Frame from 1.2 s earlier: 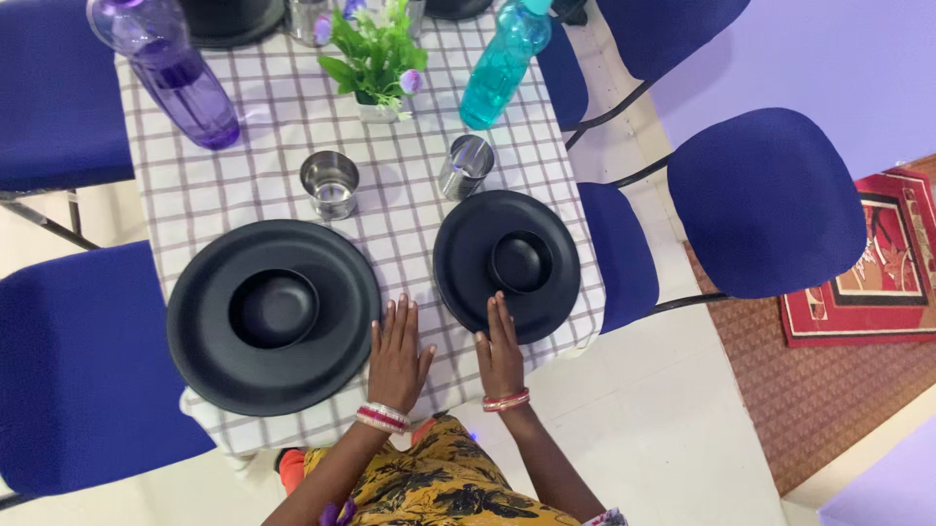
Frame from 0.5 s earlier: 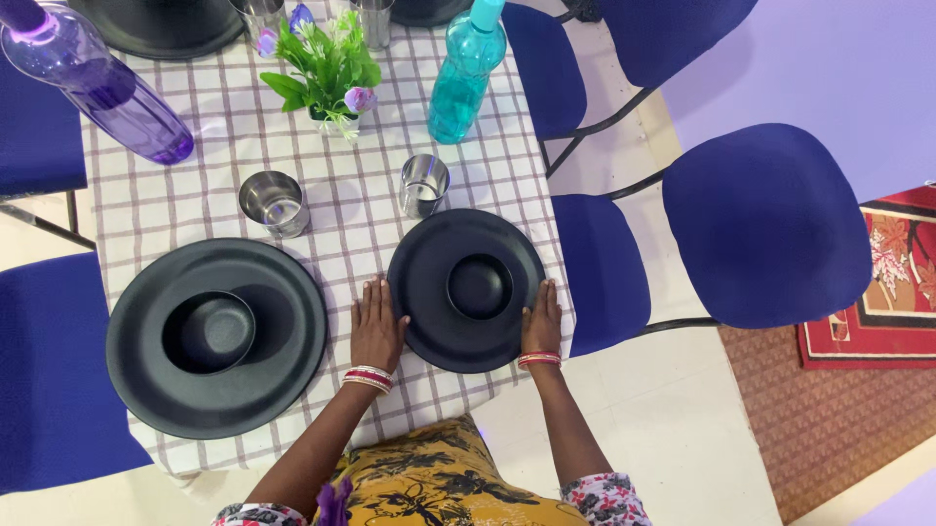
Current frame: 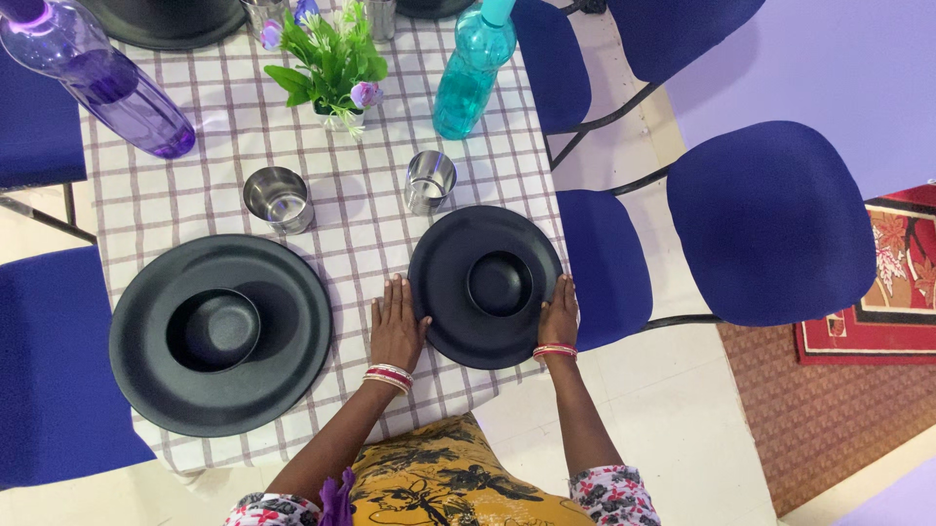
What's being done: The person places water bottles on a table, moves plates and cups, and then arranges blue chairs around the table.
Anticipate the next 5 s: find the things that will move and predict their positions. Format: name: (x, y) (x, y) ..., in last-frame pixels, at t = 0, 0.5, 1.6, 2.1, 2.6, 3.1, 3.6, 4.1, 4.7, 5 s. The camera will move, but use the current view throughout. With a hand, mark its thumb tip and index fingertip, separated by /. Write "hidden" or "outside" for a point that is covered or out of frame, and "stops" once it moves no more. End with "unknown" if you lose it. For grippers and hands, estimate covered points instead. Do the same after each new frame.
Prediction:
left hand: (429, 315)/(402, 279) (430, 314)/(402, 280) (430, 324)/(401, 283) (432, 324)/(403, 284) (429, 325)/(400, 283) (454, 339)/(422, 313) (613, 359)/(611, 318) (766, 330)/(751, 285) (835, 324)/(805, 273) (840, 310)/(807, 262)
right hand: (545, 302)/(565, 274) (546, 303)/(564, 275) (541, 313)/(561, 285) (541, 308)/(560, 282) (540, 310)/(558, 283) (551, 324)/(560, 289) (629, 339)/(638, 312) (802, 250)/(811, 220) (791, 222)/(796, 187) (793, 223)/(796, 189)

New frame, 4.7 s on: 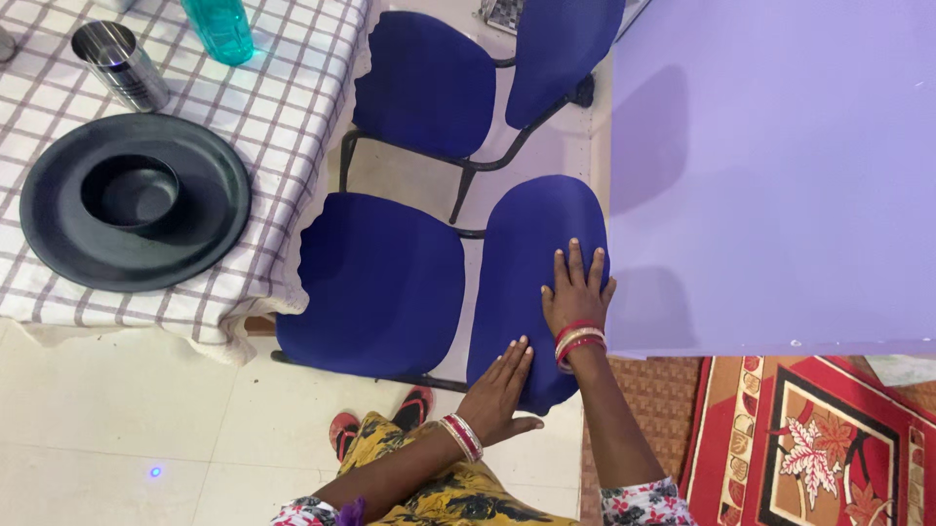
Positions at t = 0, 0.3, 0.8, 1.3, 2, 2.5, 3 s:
blue padded chair: (468, 292) (468, 294) (471, 301) (469, 300) (483, 259) stops
left hand: (543, 429)/(529, 349) (559, 414)/(532, 335) (553, 406)/(525, 353) (557, 385)/(516, 361) (570, 335)/(538, 306) (569, 340)/(537, 311) (571, 345)/(538, 317)
right hand: (545, 290)/(560, 252) (542, 289)/(556, 253) (580, 335)/(549, 287) (581, 239)/(549, 220) (589, 194)/(570, 176) (590, 203)/(571, 181) (590, 207)/(572, 186)

